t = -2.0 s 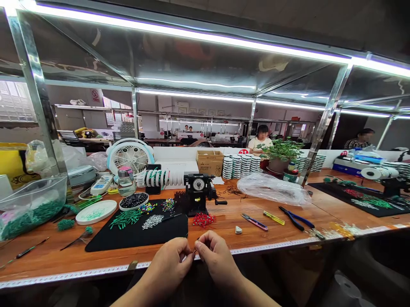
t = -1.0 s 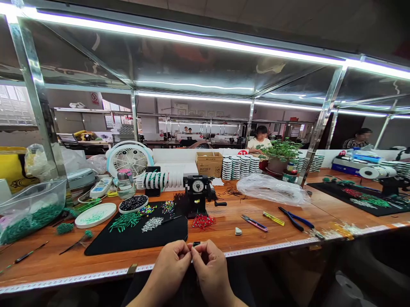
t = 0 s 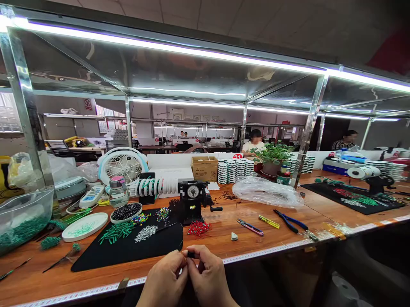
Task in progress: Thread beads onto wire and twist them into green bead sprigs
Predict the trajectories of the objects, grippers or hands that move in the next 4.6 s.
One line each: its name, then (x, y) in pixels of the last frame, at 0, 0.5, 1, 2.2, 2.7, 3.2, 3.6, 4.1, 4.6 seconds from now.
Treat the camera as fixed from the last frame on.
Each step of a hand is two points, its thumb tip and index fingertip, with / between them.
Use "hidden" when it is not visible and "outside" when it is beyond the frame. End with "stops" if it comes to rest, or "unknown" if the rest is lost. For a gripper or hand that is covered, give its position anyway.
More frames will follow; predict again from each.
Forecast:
thin wire with green beads: (190, 255) (188, 255) (187, 268) (196, 263) (186, 270) (187, 271) (188, 274) (189, 288) (186, 268)
left hand: (187, 262)/(185, 277) (191, 264)/(186, 276) (193, 269)/(182, 279) (190, 287)/(182, 293) (191, 276)/(178, 282) (194, 277)/(178, 283) (190, 282)/(175, 294) (190, 292)/outside (187, 268)/(182, 284)
right hand: (189, 259)/(184, 253) (190, 256)/(185, 251) (188, 263)/(187, 260) (193, 248)/(197, 242) (187, 271)/(191, 271) (185, 283)/(194, 278) (188, 286)/(193, 282) (190, 297)/(195, 294) (185, 279)/(186, 282)

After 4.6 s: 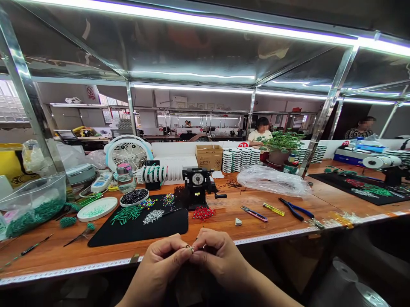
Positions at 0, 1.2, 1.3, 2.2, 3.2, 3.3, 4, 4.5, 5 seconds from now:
thin wire with green beads: (191, 249) (189, 258) (189, 260) (190, 264) (192, 267) (192, 266) (193, 263) stops
left hand: (191, 250)/(188, 263) (186, 260)/(186, 277) (186, 260)/(187, 277) (192, 257)/(189, 270) (193, 259)/(190, 276) (193, 259)/(189, 276) (194, 258)/(191, 276) stops
right hand: (190, 259)/(191, 261) (195, 263)/(190, 271) (194, 263)/(190, 273) (197, 267)/(190, 272) (196, 271)/(192, 274) (197, 271)/(191, 272) (198, 264)/(193, 274) (199, 263)/(196, 272) (199, 263)/(197, 272)

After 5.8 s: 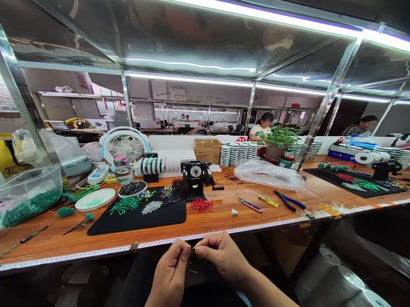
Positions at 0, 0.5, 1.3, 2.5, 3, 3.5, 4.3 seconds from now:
thin wire with green beads: (193, 251) (193, 250) (194, 250) (185, 245) (196, 259) (202, 265) (204, 247)
left hand: (189, 249)/(189, 264) (190, 246)/(190, 261) (191, 247)/(191, 262) (186, 243)/(180, 258) (197, 254)/(189, 273) (170, 205)/(171, 202) (192, 238)/(196, 235)
right hand: (195, 250)/(193, 255) (195, 249)/(193, 255) (196, 249)/(196, 255) (205, 236)/(201, 236) (195, 262)/(194, 277) (207, 266)/(205, 275) (208, 248)/(207, 262)

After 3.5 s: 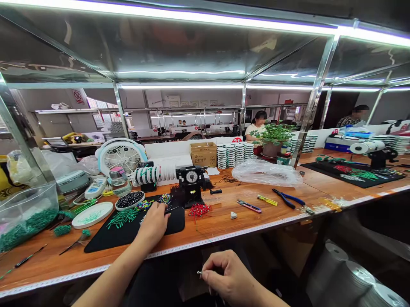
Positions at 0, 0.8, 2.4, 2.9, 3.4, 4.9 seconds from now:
thin wire with green beads: (201, 274) (202, 255) hidden hidden (173, 250) (172, 253)
blue-handled pliers: (288, 199) (288, 199) (288, 199) (283, 192) (283, 192) (199, 269)
left hand: (168, 213)/(169, 210) (189, 247)/(194, 243) unknown
right hand: (207, 275)/(204, 285) (205, 256)/(205, 271) unknown

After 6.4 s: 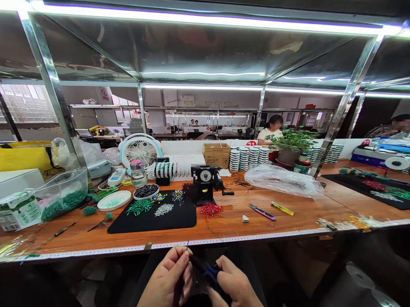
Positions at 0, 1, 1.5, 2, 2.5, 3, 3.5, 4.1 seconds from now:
thin wire with green beads: (188, 252) (202, 250) (220, 226) (235, 207) (242, 206) (244, 206) (244, 207) (242, 210)
blue-handled pliers: (209, 271) (222, 272) (272, 239) (326, 211) (314, 204) stops
pink and blue thread snips: (263, 212) (263, 212) (263, 212) (263, 212) (260, 195) (252, 196) (250, 196) (258, 203)
yellow lighter: (283, 208) (283, 208) (283, 208) (283, 208) (283, 208) (283, 208) (283, 208) (275, 198)
left hand: (193, 250)/(190, 259) (208, 254)/(204, 260) unknown
right hand: (210, 285)/(219, 298) (223, 291)/(240, 301) (269, 243)/(282, 258) (286, 198)/(291, 198) (262, 199)/(255, 201) (255, 193)/(248, 205) (257, 194)/(250, 203) (270, 196)/(273, 195)

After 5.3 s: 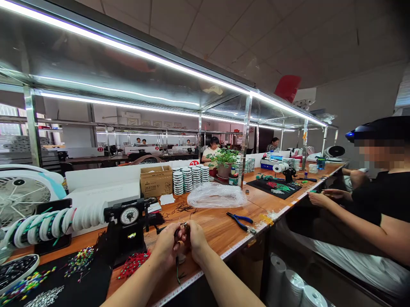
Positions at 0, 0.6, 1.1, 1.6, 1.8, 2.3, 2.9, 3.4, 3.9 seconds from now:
thin wire with green beads: (177, 254) (177, 251) (177, 251) (175, 250) (177, 246) (181, 230) (124, 305) outside outside
yellow lighter: (186, 228) (186, 226) (186, 227) (188, 226) (204, 215) (220, 235) stops
left hand: (182, 224)/(181, 231) (181, 224)/(181, 231) (182, 224)/(180, 233) (182, 224)/(180, 231) (182, 220)/(178, 229) (182, 222)/(178, 233) (125, 293)/outside outside outside
right hand: (187, 223)/(181, 234) (187, 224)/(180, 234) (187, 223)/(180, 234) (191, 216)/(181, 233) (200, 216)/(199, 222) (195, 225)/(181, 243) (153, 294)/(163, 304) outside (163, 280)/(156, 283)

